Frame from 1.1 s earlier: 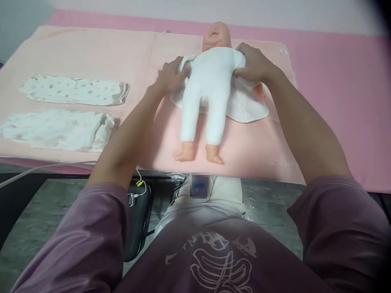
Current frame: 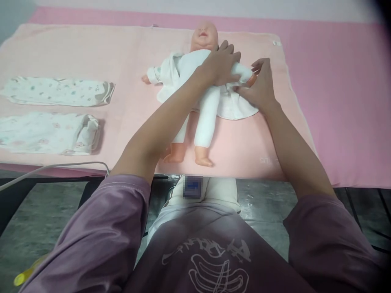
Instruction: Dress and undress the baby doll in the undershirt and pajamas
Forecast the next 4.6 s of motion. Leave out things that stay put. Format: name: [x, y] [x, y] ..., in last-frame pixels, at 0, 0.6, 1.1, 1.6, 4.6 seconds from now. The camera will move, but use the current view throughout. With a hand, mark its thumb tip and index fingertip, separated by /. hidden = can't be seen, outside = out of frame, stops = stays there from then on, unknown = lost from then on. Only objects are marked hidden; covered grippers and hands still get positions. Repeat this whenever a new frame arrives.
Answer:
baby doll: [197, 88] [194, 88] [195, 92] [194, 90] [204, 92]
white patterned baby shirt: [227, 96] [227, 95] [224, 94] [223, 93] [206, 81]
left hand: [239, 78]/[238, 65] [245, 61]/[242, 54] [238, 63]/[248, 35] [231, 57]/[237, 43] [166, 89]/[162, 93]
right hand: [236, 86]/[248, 66] [236, 80]/[241, 84] [226, 80]/[237, 78] [235, 74]/[239, 78] [234, 97]/[244, 101]

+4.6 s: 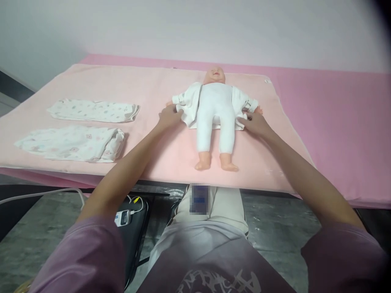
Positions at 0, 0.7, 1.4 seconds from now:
left hand: [183, 111]/[178, 114] [194, 127]/[196, 121] [214, 88]/[212, 85]
right hand: [238, 119]/[246, 122] [230, 124]/[232, 126] [222, 80]/[227, 86]

